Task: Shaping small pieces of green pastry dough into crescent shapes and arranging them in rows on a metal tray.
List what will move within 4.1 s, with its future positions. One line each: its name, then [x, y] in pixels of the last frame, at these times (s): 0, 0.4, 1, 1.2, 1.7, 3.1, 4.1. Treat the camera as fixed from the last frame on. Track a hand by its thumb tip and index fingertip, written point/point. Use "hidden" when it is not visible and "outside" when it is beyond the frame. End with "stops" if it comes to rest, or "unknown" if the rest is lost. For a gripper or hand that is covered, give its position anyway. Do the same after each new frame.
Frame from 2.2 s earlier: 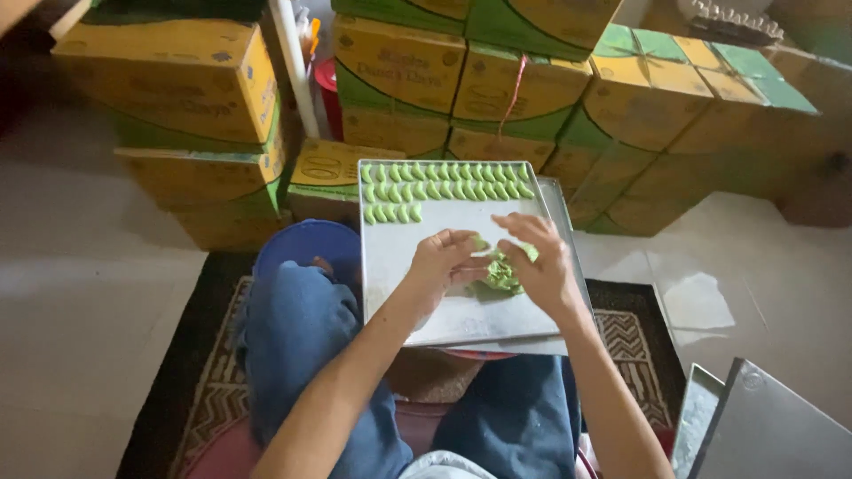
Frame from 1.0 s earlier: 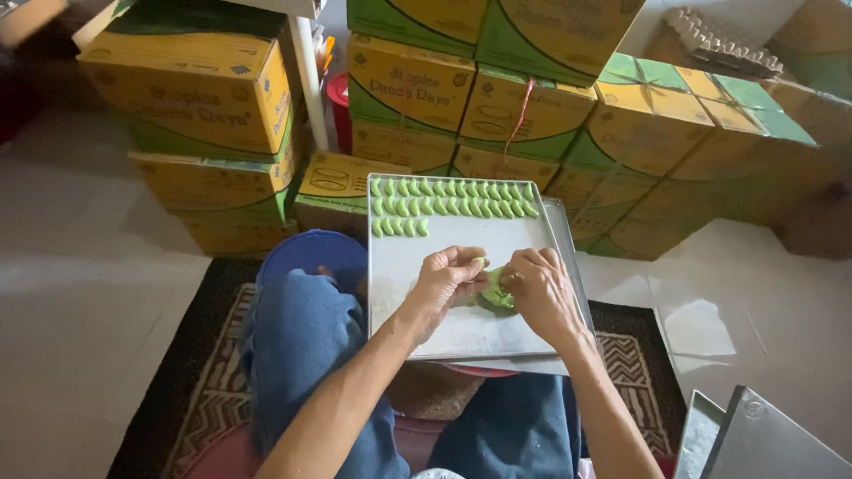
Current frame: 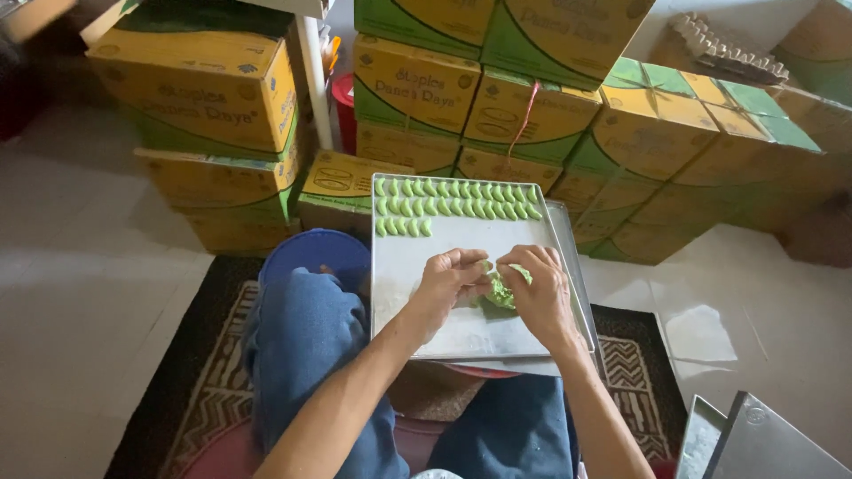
left hand: [487, 266]/[488, 257] [486, 266]/[498, 258] [488, 267]/[495, 260] [487, 261]/[495, 256] [484, 259]/[496, 264] [486, 253]/[495, 273] [485, 244]/[502, 271]
right hand: [502, 270]/[499, 267] [492, 269]/[486, 260] [489, 273]/[491, 265] [488, 272]/[487, 260] [490, 273]/[487, 258] [489, 269]/[491, 254] [486, 275]/[490, 250]

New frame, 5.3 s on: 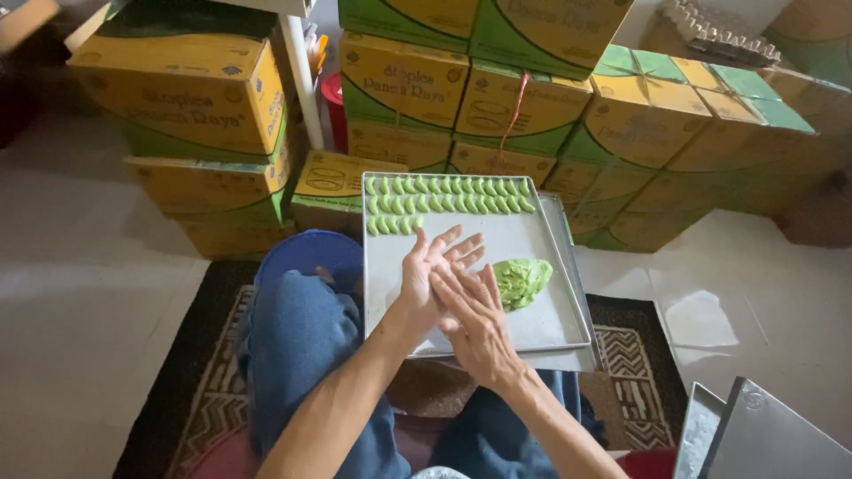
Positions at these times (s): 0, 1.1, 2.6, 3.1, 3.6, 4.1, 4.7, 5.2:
small green dough piece: hidden [438, 279] [432, 277] [439, 279] [478, 256] [480, 259] [480, 259] [477, 236]
left hand: [419, 227]/[463, 226] [415, 226]/[468, 224] [418, 229]/[464, 228] [429, 226]/[468, 228] [473, 246]/[477, 253] [472, 246]/[481, 258] [473, 247]/[486, 259] [459, 250]/[477, 255]
right hand: [438, 329]/[431, 275] [443, 315]/[438, 261] [437, 320]/[434, 264] [447, 287]/[444, 274] [486, 267]/[483, 253] [484, 268]/[484, 255] [484, 265]/[485, 255] [484, 240]/[485, 230]

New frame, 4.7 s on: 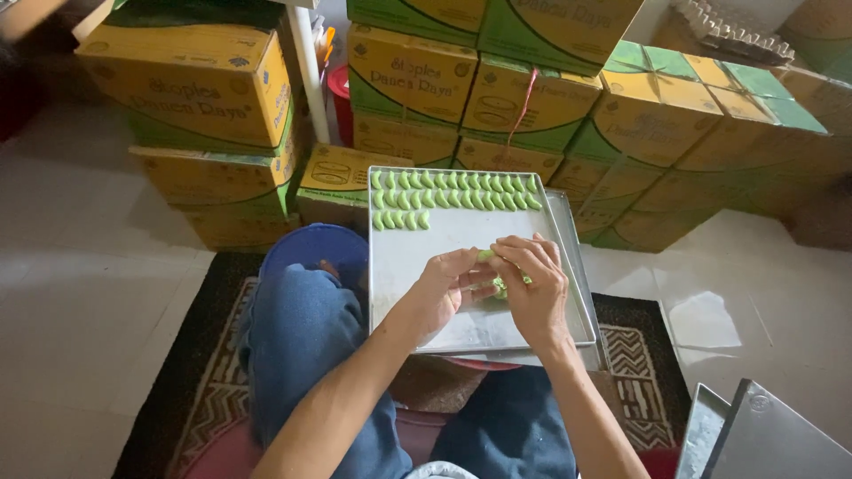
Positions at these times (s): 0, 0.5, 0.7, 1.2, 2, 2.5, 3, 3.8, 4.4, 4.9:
small green dough piece: [486, 254] [484, 232] [474, 213] [435, 219] stops
left hand: [480, 242]/[492, 255] [465, 245]/[483, 250] [472, 265]/[483, 263] [475, 276]/[486, 276] [475, 275]/[486, 273] [476, 278]/[487, 274] [487, 302]/[496, 302] [486, 317]/[495, 319] [475, 312]/[484, 316] [476, 308]/[482, 310]
right hand: [490, 260]/[491, 251] [490, 235]/[492, 226] [480, 212]/[480, 201] [437, 219]/[433, 213] [437, 228]/[436, 211] [435, 232]/[435, 210] [471, 239]/[475, 226] [500, 275]/[498, 260] [499, 281]/[495, 266] [489, 288]/[485, 286]

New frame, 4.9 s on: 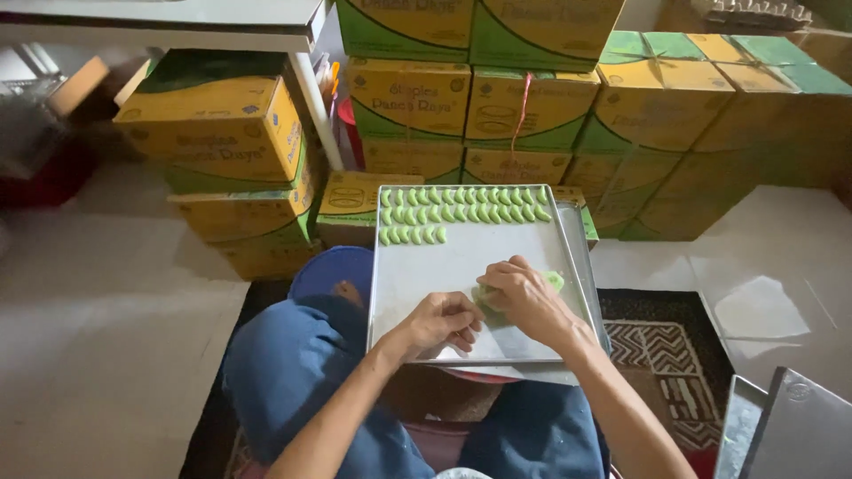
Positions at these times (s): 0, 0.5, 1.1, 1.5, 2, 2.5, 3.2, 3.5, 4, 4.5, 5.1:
left hand: [476, 316]/[483, 318] [473, 311]/[480, 313] [473, 311]/[480, 315] [471, 311]/[478, 313] [469, 283]/[472, 288] [476, 278]/[484, 276] [476, 274]/[485, 268] [480, 271]/[489, 260] [475, 263]/[496, 250] [473, 250]/[487, 247] [475, 250]/[487, 246]
right hand: [487, 295]/[484, 294] [483, 294]/[482, 293] [485, 294]/[481, 298] [486, 293]/[482, 296] [485, 294]/[489, 297] [497, 275]/[493, 264] [496, 286]/[492, 288] [499, 282]/[492, 277] [485, 267]/[482, 256] [481, 268]/[472, 253] [477, 265]/[472, 246]

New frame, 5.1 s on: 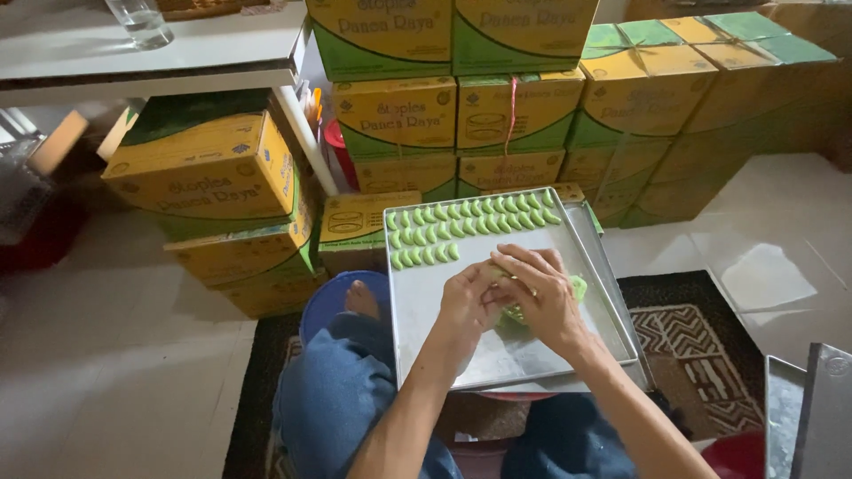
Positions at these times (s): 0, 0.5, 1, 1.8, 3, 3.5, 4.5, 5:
small green dough piece: [502, 278] [501, 275] [497, 279] [493, 285] [468, 300] [466, 301] [461, 302] [467, 297]
left hand: [496, 264]/[507, 258] [494, 263]/[512, 273] [506, 269]/[518, 283] [469, 252]/[500, 255] [438, 255]/[487, 238] [427, 256]/[475, 236] [431, 258]/[481, 238] [426, 260]/[468, 239]
right hand: [499, 278]/[492, 260] [507, 281]/[496, 255] [503, 283]/[498, 269] [494, 292]/[488, 277] [480, 326]/[465, 283] [480, 346]/[458, 298] [480, 340]/[460, 290] [479, 360]/[453, 311]

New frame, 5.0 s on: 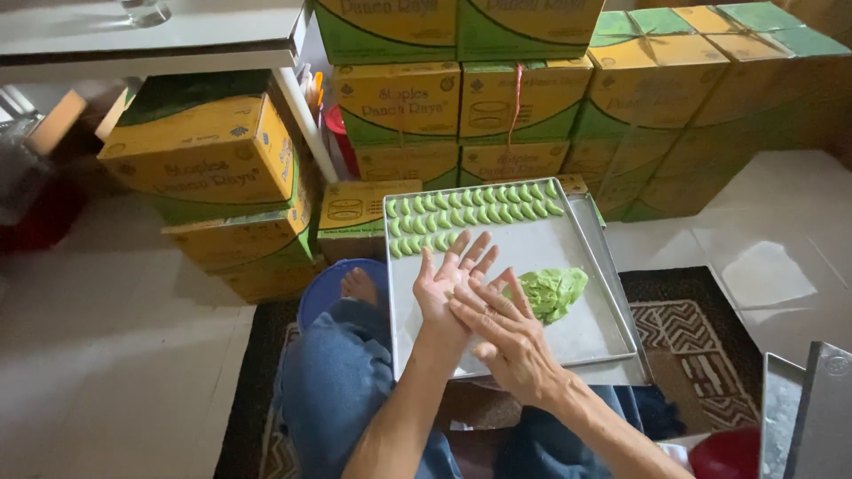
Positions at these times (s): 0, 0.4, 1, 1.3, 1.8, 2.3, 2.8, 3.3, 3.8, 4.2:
small green dough piece: [451, 239] [451, 239] [451, 239] [451, 239] [451, 239] [451, 239] [451, 239] [451, 240] [474, 258] [485, 268]
small green dough piece: [466, 288] [471, 284] [477, 278] [496, 261] [494, 260] [471, 237] [468, 237] [464, 239] stops
left hand: [425, 249]/[469, 229] [429, 249]/[478, 229] [449, 243]/[483, 232] [480, 255]/[496, 258] [484, 255]/[499, 257] [494, 275]/[504, 267] [495, 278]/[505, 270] [494, 279]/[504, 271] [480, 261]/[492, 257] [485, 263]/[500, 267]
right hand: [477, 352]/[452, 302] [478, 341]/[454, 284] [493, 285]/[484, 274] [508, 263]/[501, 252] [501, 266]/[498, 252] [476, 237]/[470, 228] [461, 235]/[453, 234] [456, 246]/[452, 233] [489, 262]/[484, 250] [492, 273]/[479, 254]

